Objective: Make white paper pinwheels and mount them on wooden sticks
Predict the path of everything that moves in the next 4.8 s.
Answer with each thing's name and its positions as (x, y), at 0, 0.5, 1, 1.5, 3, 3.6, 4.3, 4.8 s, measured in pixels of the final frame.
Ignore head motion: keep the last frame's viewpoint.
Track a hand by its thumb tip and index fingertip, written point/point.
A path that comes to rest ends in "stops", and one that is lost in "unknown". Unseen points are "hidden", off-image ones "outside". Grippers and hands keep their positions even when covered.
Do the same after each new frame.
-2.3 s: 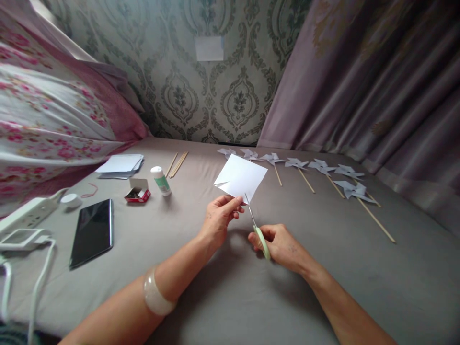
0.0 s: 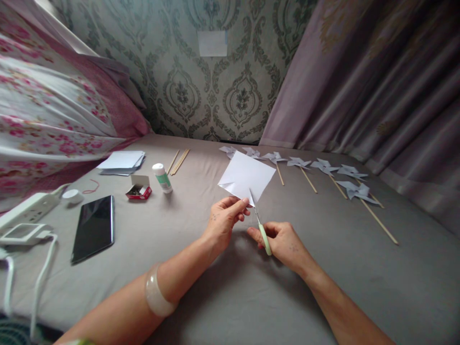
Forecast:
white paper square: (247, 177) (247, 179) (243, 177) (258, 187) (253, 185) (243, 182) stops
green-handled scissors: (260, 225) (261, 225) (259, 231) (305, 200) (288, 210) (262, 230) stops
left hand: (250, 200)/(246, 207) (251, 200)/(247, 206) (247, 198)/(243, 204) (245, 202)/(244, 203) (254, 204)/(249, 209) (246, 197)/(240, 198) stops
right hand: (247, 230)/(260, 245) (247, 231)/(264, 245) (246, 237)/(259, 248) (286, 200)/(284, 209) (274, 206)/(272, 216) (248, 234)/(256, 249) (247, 233)/(258, 248) (247, 230)/(258, 247)

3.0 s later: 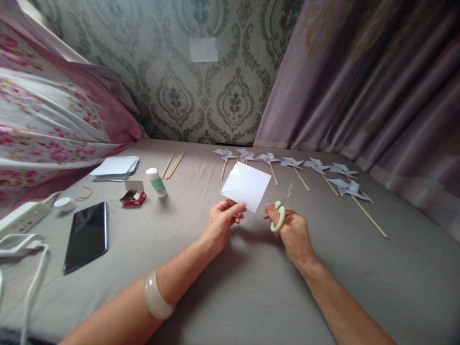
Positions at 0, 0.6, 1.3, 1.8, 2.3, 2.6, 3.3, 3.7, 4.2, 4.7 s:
white paper square: (246, 186) (235, 183) (235, 186) (234, 185) (233, 182) (233, 181) (238, 182) (237, 182) (233, 185) (247, 200)
green-handled scissors: (280, 209) (255, 230) (254, 227) (254, 227) (251, 225) (251, 224) (253, 224) (253, 223) (251, 227) (289, 202)
left hand: (247, 205)/(242, 210) (238, 198)/(234, 200) (239, 199)/(234, 202) (238, 197)/(233, 201) (237, 197)/(232, 200) (237, 197)/(231, 199) (240, 200)/(234, 203) (239, 199)/(234, 204) (237, 199)/(232, 197) (232, 211)/(238, 202)
right hand: (266, 206)/(265, 216) (241, 234)/(251, 250) (240, 233)/(252, 247) (241, 231)/(253, 247) (238, 231)/(251, 246) (238, 229)/(253, 248) (239, 226)/(255, 246) (239, 226)/(254, 245) (238, 229)/(250, 245) (283, 196)/(271, 209)

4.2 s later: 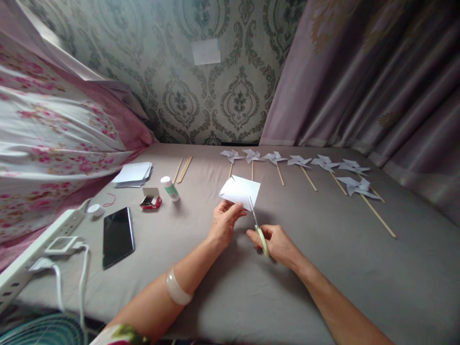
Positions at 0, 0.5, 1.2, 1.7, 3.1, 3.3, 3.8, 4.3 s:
white paper square: (240, 192) (253, 206) (260, 205) (259, 194) (241, 187) stops
green-handled scissors: (258, 229) (293, 207) (294, 208) (287, 211) (259, 232) stops
left hand: (244, 205)/(239, 202) (240, 217)/(245, 208) (243, 208)/(245, 209) (261, 215)/(257, 214) (245, 205)/(242, 203) stops
right hand: (246, 232)/(258, 245) (287, 202)/(276, 213) (277, 212)/(280, 218) (271, 208)/(271, 213) (247, 235)/(256, 248) (246, 236)/(256, 248) (246, 235)/(259, 248) (246, 233)/(261, 248)

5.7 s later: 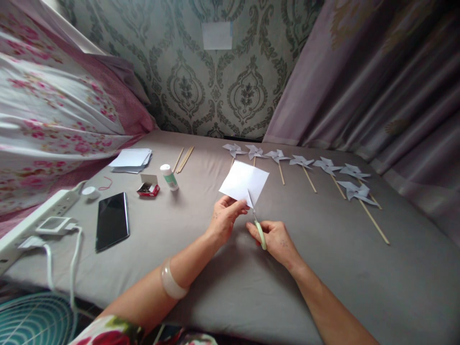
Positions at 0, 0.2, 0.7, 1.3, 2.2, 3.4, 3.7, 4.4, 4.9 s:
white paper square: (244, 182) (244, 184) (242, 183) (242, 194) (250, 206) stops
green-handled scissors: (258, 224) (258, 224) (257, 225) (298, 227) (302, 216) (318, 225) (319, 226) (321, 230) (321, 230)
green and white glue stick: (170, 177) (170, 177) (170, 177) (170, 177) (170, 177) (170, 177) (170, 177) (176, 175) (258, 189)
left hand: (249, 201)/(244, 198) (244, 196)/(240, 196) (242, 195)/(236, 197) (243, 201)/(239, 200) (273, 217)/(266, 213) (193, 198)/(194, 200) (166, 190)/(163, 185) (187, 177)/(182, 181) (266, 189)/(261, 191)
right hand: (245, 226)/(259, 241) (245, 226)/(259, 241) (245, 226)/(258, 243) (281, 232)/(296, 244) (282, 216)/(287, 224) (311, 219)/(313, 226) unknown

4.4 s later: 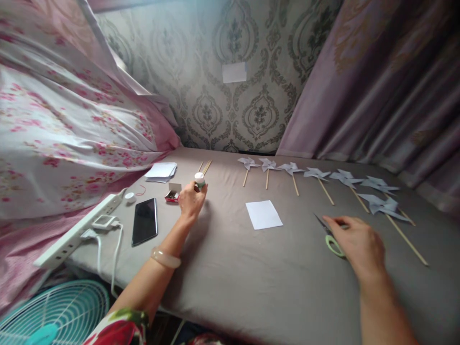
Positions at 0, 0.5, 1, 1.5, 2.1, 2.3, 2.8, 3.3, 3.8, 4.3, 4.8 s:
green and white glue stick: (199, 183) (271, 194) (285, 188) (273, 195) (269, 201) stops
left hand: (208, 185)/(203, 188) (278, 195)/(274, 198) (251, 210)/(253, 212) (253, 217)/(256, 218) (254, 218)/(257, 220) stops
right hand: (326, 217)/(325, 225) (269, 206)/(267, 197) (284, 191)/(288, 185) (272, 193)/(272, 187) (266, 197)/(266, 190) (265, 199)/(265, 191) (263, 201)/(263, 193) (266, 201)/(262, 190) (264, 200)/(265, 192) (268, 201)/(261, 190) (264, 201)/(266, 192)

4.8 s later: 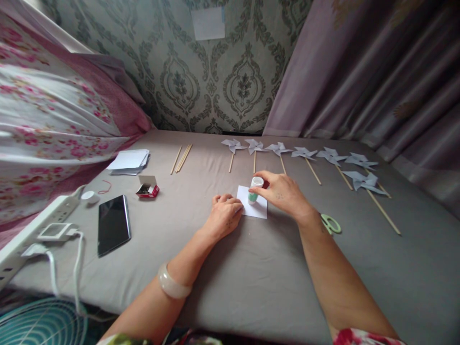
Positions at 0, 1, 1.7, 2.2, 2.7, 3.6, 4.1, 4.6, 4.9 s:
right hand: (251, 189)/(253, 179) (250, 189)/(250, 179) (252, 191)/(242, 182) (256, 180)/(265, 177) (261, 183)/(260, 174) (249, 189)/(256, 182) (251, 189)/(250, 180) stops

